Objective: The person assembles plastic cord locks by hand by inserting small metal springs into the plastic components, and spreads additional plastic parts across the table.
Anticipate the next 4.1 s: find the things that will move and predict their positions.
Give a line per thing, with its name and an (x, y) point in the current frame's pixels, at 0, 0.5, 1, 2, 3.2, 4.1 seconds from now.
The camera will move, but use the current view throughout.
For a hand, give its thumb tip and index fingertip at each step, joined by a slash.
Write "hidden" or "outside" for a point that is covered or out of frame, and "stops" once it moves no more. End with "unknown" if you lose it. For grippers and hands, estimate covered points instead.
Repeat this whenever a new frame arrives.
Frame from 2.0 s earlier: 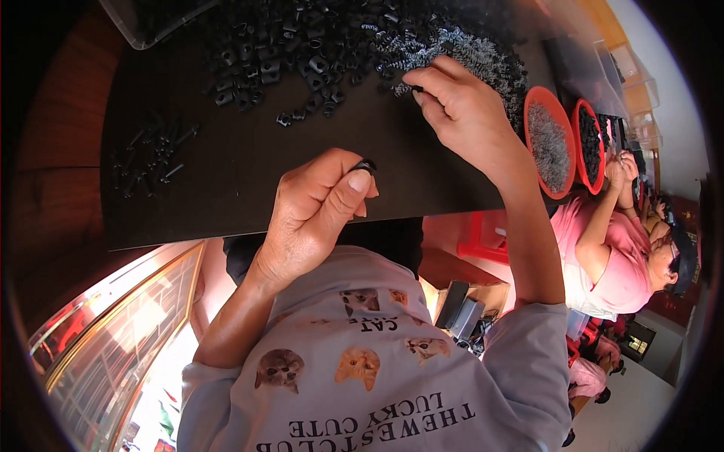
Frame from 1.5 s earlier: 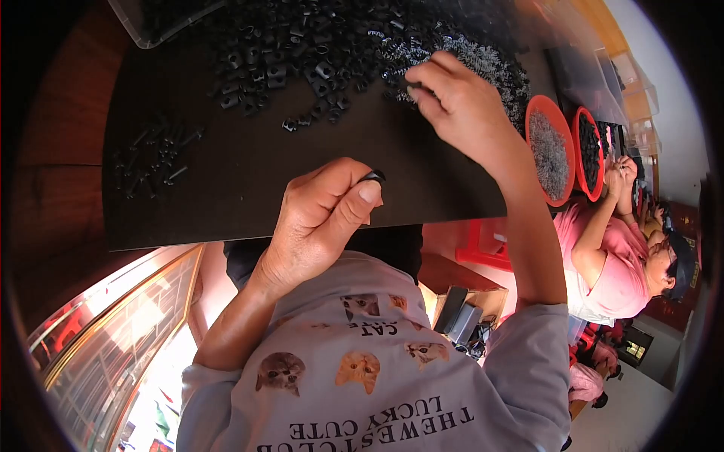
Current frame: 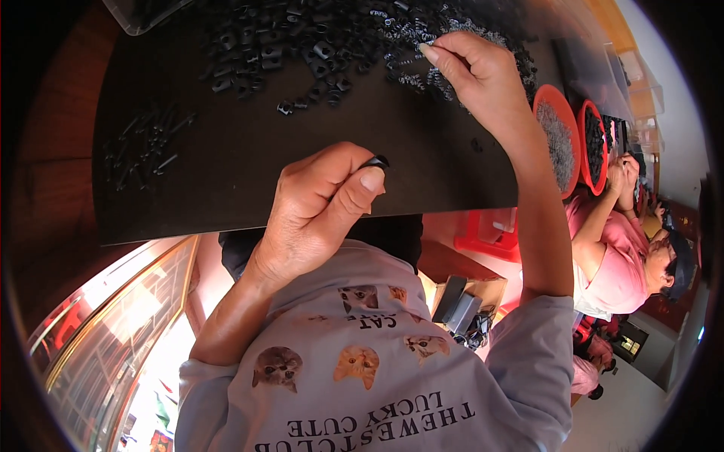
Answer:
small metal spring: (428, 44) (434, 43) (438, 43) (397, 158) hidden hidden
right hand: (425, 49)/(445, 58) (433, 48)/(446, 56) (436, 51)/(441, 53) (420, 153)/(404, 148) (402, 131)/(400, 120) (423, 94)/(427, 85)

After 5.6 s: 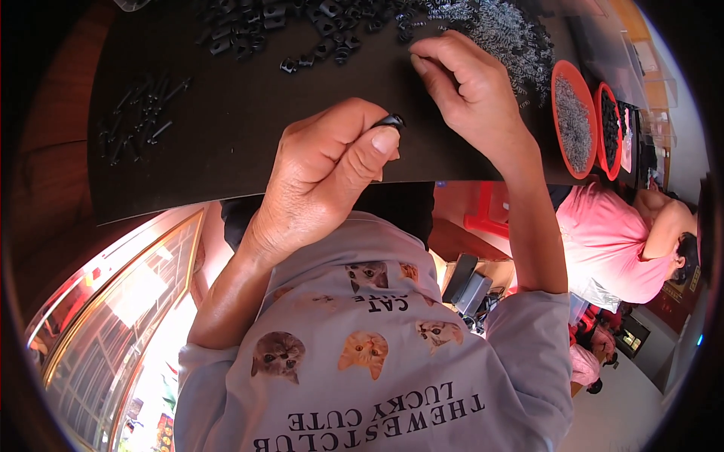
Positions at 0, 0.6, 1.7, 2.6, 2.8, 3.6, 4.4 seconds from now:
black plastic cord lock plunger: hidden hidden hidden hidden (403, 27) hidden (408, 111)
right hand: (421, 65)/(419, 54) (429, 53)/(425, 39) (458, 46)/(452, 33) (447, 42)/(443, 30) (410, 38)/(419, 34) (425, 64)/(422, 52) (421, 108)/(406, 99)

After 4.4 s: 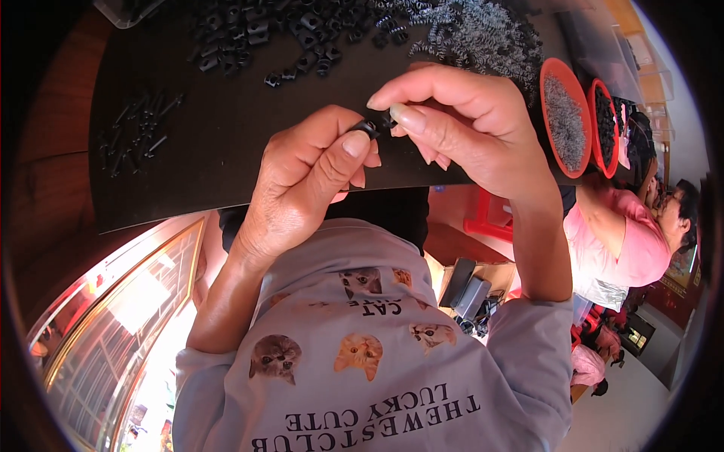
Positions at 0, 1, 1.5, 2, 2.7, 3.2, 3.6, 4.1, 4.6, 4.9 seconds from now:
black plastic cord lock body: (365, 128) (368, 129) (361, 119) (361, 117) (371, 142) (454, 117) (618, 105) hidden hidden hidden
black plastic cord lock plunger: (386, 119) (375, 123) (364, 112) (368, 106) (373, 132) hidden hidden hidden hidden hidden
left hand: (363, 133)/(371, 146) (364, 135)/(373, 152) (349, 124)/(366, 150) (345, 120)/(370, 136) (354, 139)/(368, 164) (342, 132)/(374, 166) (364, 138)/(373, 165) (364, 140)/(370, 161) (366, 151)/(367, 167) (353, 156)/(356, 174)
right hand: (398, 115)/(384, 107) (390, 123)/(393, 125) (374, 112)/(369, 114) (369, 153)/(367, 92) (380, 155)/(404, 133) (436, 127)/(473, 114) (604, 100)/(608, 104) outside (434, 125)/(441, 118) (416, 149)/(423, 140)

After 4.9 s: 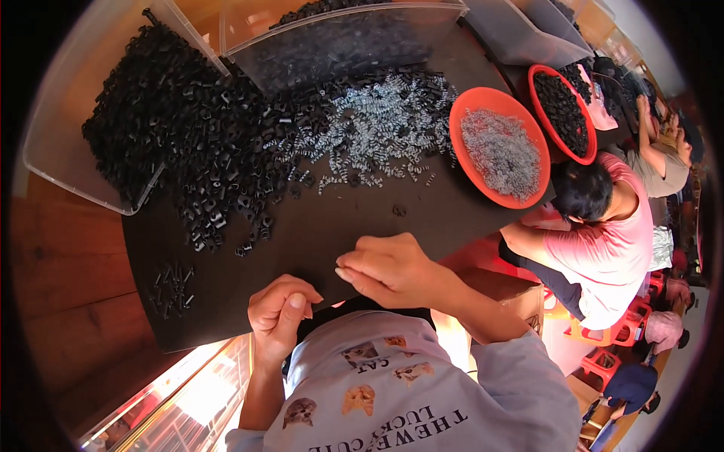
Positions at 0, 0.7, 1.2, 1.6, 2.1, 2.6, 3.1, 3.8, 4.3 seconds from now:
left hand: (301, 291)/(314, 297) (331, 298)/(327, 296) (338, 297)/(337, 298) (339, 299)/(338, 301) (336, 300)/(334, 302) (337, 302)/(325, 311) (170, 245)/(166, 230) (135, 113)/(110, 111) (170, 122)/(132, 110)
right hand: (345, 270)/(345, 263) (351, 284)/(352, 274) (366, 243)/(369, 241) (365, 252)/(367, 249) (357, 258)/(360, 256) (323, 250)/(319, 240) (174, 165)/(152, 131) (119, 84)/(122, 46) (145, 105)/(146, 89)

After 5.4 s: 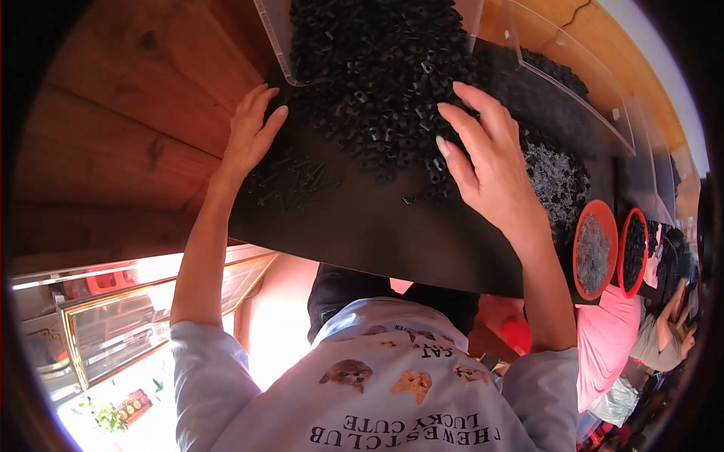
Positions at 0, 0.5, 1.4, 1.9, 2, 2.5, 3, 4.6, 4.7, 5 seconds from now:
heap of black plastic cord lock parts: (379, 85) (379, 85) (379, 85) (379, 85) (379, 85) (408, 131) (397, 134) (430, 143) (434, 149) (443, 152)
left hand: (282, 108)/(274, 89) (326, 99)/(305, 80) (320, 90)/(327, 78) (311, 108)/(304, 88) (332, 108)/(320, 87) (363, 133)/(358, 102) (423, 275)/(409, 277) (456, 129)/(448, 86) (464, 131)/(457, 89) (473, 123)/(472, 92)
right hand: (445, 142)/(444, 108) (466, 206)/(471, 182) (466, 243)/(471, 226) (464, 240)/(466, 224) (465, 240)/(468, 226) (420, 219)/(448, 177) (440, 179)/(443, 175) (458, 230)/(470, 203) (445, 235)/(457, 205) (385, 245)/(390, 213)

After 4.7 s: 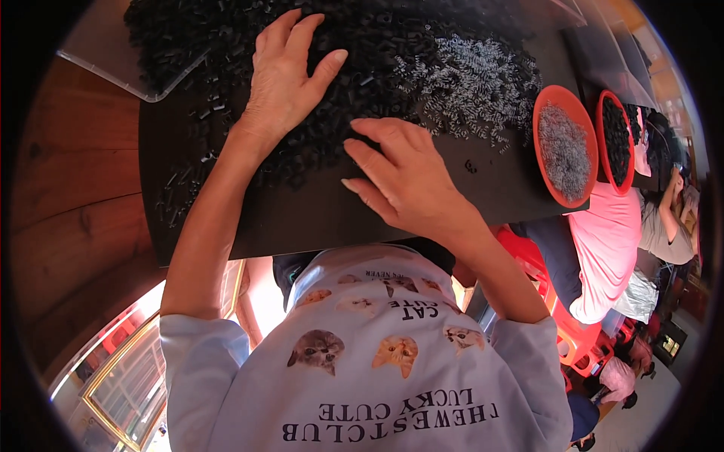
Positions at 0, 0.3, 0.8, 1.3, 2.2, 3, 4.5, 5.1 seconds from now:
heap of black plastic cord lock parts: (326, 88) (333, 90) (313, 70) (306, 77) (301, 53) (307, 82) (287, 78) (287, 78)
left hand: (342, 56)/(319, 15) (339, 43)/(330, 10) (184, 106)/(195, 84) (316, 214)/(292, 232) (315, 207)/(295, 226) (351, 184)/(345, 152) (364, 151)/(357, 136) (375, 148)/(361, 138)
right hand: (356, 183)/(353, 146) (292, 219)/(278, 185) (291, 123)/(281, 111) (247, 142)/(237, 130) (217, 121)/(210, 112) (364, 140)/(388, 90) (391, 84)/(385, 67) (389, 134)/(381, 114)

